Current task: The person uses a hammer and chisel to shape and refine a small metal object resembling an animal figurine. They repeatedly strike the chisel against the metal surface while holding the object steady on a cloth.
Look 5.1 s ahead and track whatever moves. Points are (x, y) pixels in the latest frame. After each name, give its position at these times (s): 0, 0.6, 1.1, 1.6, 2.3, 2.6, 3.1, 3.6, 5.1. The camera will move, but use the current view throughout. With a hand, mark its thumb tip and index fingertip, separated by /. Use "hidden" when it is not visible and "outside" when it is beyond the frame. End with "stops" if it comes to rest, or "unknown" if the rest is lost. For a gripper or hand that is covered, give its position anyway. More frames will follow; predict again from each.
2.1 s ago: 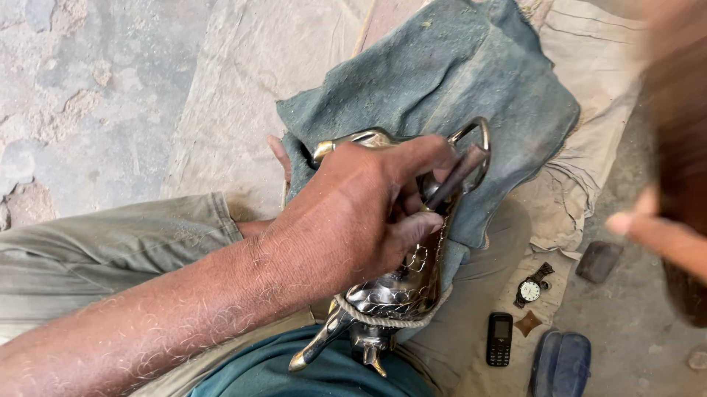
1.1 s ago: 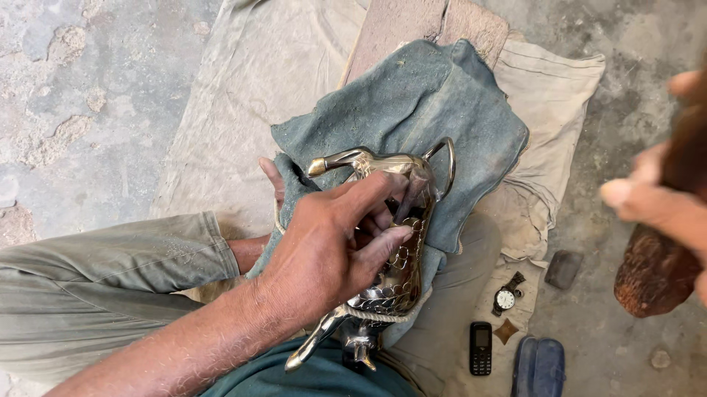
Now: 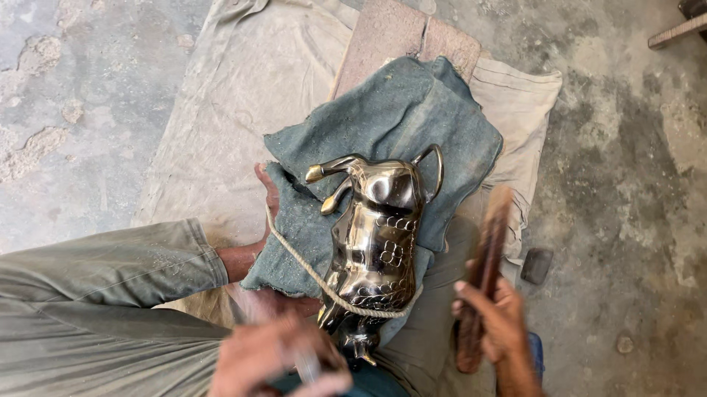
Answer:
metal chisel: (309, 364) (322, 255) (457, 230) (457, 247) (448, 231) (436, 213) (407, 195) (414, 198) (436, 224)
wooden mallet stick: (484, 278) (452, 297) (522, 297) (532, 284) (563, 274) (504, 248) (550, 177) (557, 168) (511, 239)
left hand: (342, 375)/(333, 352) (361, 283)/(343, 272) (427, 242)/(462, 220) (422, 233)/(474, 237) (423, 249)/(468, 216) (405, 221)/(428, 211) (410, 230)/(393, 196) (408, 235)/(400, 203) (406, 250)/(438, 209)
right hand: (459, 287)/(466, 271) (434, 301)/(440, 287) (446, 334)/(459, 305) (469, 327)/(488, 304) (491, 321)/(511, 290) (510, 307)/(509, 279) (558, 258)/(562, 239) (544, 232)/(534, 197) (497, 306)/(495, 260)

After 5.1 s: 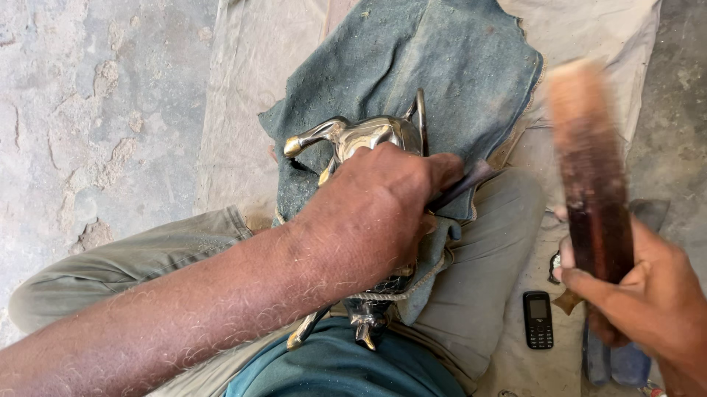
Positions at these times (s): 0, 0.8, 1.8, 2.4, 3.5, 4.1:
metal chisel: (458, 187) (491, 236) (481, 291) (439, 142) (431, 156) (389, 189)
wooden mallet stick: (594, 193) (611, 280) (654, 349) outside outside (571, 75)
left hand: (423, 221)/(460, 170) (442, 248)/(504, 210) (470, 313)/(553, 294) (426, 190)/(429, 137) (421, 202)/(416, 153) (398, 231)/(379, 179)
right hand: (574, 277)/(572, 222) (532, 321)/(560, 298) (592, 326)/(622, 321) (647, 277)/(705, 211) (685, 198)/(684, 152) (682, 154)/(683, 127)

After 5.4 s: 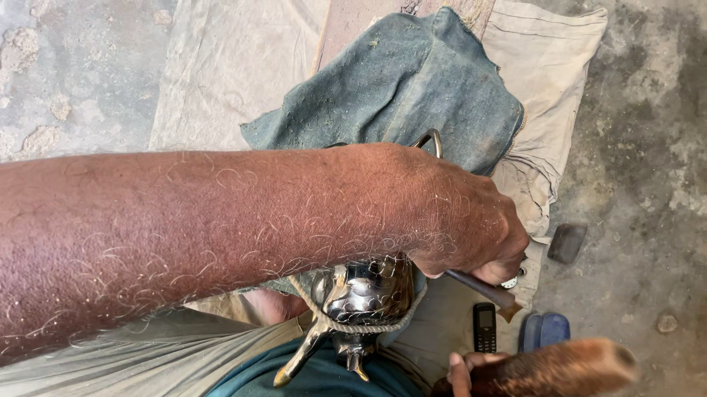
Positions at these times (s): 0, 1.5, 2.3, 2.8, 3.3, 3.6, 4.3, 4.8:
metal chisel: (481, 288) (485, 280) (354, 99) (351, 357) (357, 320) (351, 263) (419, 196) (320, 334)
wooden mallet stick: (547, 373) (540, 334) (496, 309) (482, 292) (482, 294) (481, 300) (480, 279) (472, 276)
left hand: (488, 264)/(504, 273) (469, 254)/(484, 270) (342, 183)/(357, 122) (355, 379)/(352, 360) (361, 360)/(356, 348) (368, 299)/(368, 279) (412, 230)/(418, 202) (367, 325)/(358, 310)
right hand: (453, 346)/(468, 340) (491, 357)/(507, 355) (451, 326)/(468, 314) (468, 287)/(465, 296) (474, 283)/(465, 291) (467, 294)/(465, 296) (450, 304)/(456, 281) (433, 306)/(446, 278)

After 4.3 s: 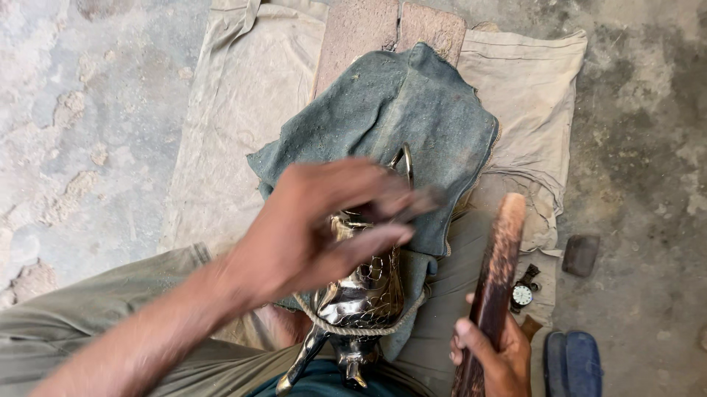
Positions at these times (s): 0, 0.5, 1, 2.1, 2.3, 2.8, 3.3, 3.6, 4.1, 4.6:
metal chisel: (407, 206) (324, 347) (334, 373) (309, 151) (288, 155) (262, 158) (378, 138) (414, 191) (418, 209) (426, 229)
wooden mallet stick: (492, 296) (483, 293) (458, 310) (448, 311) (454, 319) (477, 286) (471, 284) (537, 294) (479, 287) (506, 314)
brass bull figurine: (365, 273) (365, 273) (365, 273) (361, 262) (347, 263) (343, 250) (349, 255) stops
left hand: (403, 238)/(406, 211) (370, 338)/(360, 322) (356, 355)/(353, 343) (329, 155)/(314, 140) (302, 159)/(296, 153) (277, 157)/(285, 165) (363, 174)/(368, 160) (390, 201)/(420, 180) (393, 210)/(433, 205) (408, 220)/(447, 227)
right hand: (463, 323)/(468, 300) (445, 326)/(458, 297) (419, 354)/(424, 325) (389, 335)/(408, 329) (386, 343)/(410, 332) (411, 326)/(430, 302) (449, 323)/(457, 301) (449, 333)/(470, 288) (428, 336)/(447, 314) (439, 346)/(459, 336)

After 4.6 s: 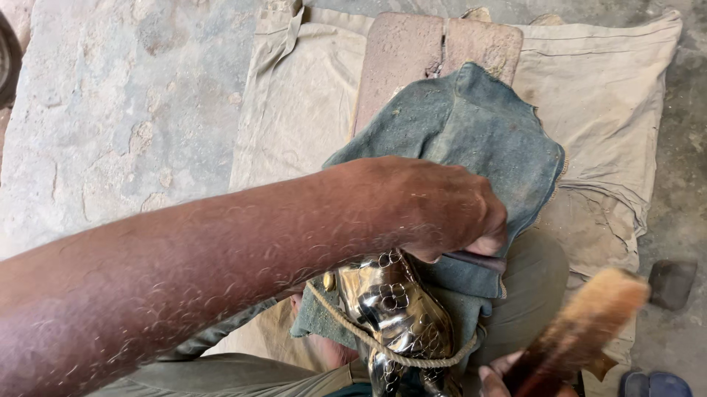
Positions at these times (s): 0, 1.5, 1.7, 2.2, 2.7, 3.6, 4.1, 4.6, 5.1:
metal chisel: (475, 259) (490, 240) (485, 233) (459, 211) (428, 194) (469, 198) (495, 203) (505, 235) (496, 263)
wooden mallet stick: (569, 340) (621, 326) (600, 309) (593, 247) (638, 167) (664, 241) (626, 278) (553, 300) (630, 347)
left hand: (455, 249)/(499, 257) (479, 216)/(496, 229) (475, 209)/(505, 218) (433, 210)/(481, 185) (417, 225)/(424, 182) (434, 201)/(466, 185) (442, 224)/(456, 214) (470, 220)/(485, 216) (483, 243)/(520, 254)
right hand: (490, 368)/(513, 359) (521, 353)/(546, 338) (531, 355)/(547, 341) (570, 321)/(592, 267) (626, 266)/(640, 201) (564, 295)/(599, 253) (545, 320)/(572, 286) (512, 375)/(526, 345) (521, 371)/(548, 361)

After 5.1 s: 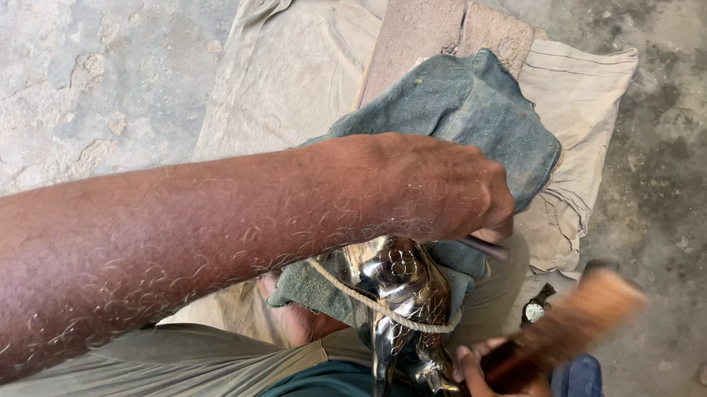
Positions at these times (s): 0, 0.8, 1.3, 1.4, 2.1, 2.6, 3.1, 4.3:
metal chisel: (482, 246) (483, 261) (490, 244) (485, 239) (465, 186) (419, 176) (465, 177) (487, 262)
wooden mallet stick: (561, 333) (544, 350) (617, 367) (617, 333) (680, 276) (601, 182) (679, 277) (628, 374)
left hand: (473, 225)/(502, 239) (482, 258)/(500, 260) (492, 214)/(496, 225) (483, 200)/(506, 220) (445, 201)/(484, 159) (411, 207)/(410, 169) (448, 201)/(460, 173) (474, 224)/(498, 257)
right hand: (468, 353)/(493, 345) (475, 354)/(491, 351) (491, 344)/(491, 356) (494, 340)/(506, 335) (593, 293)/(620, 253) (672, 225)/(633, 207) (621, 274)/(654, 235) (508, 338)/(527, 332)

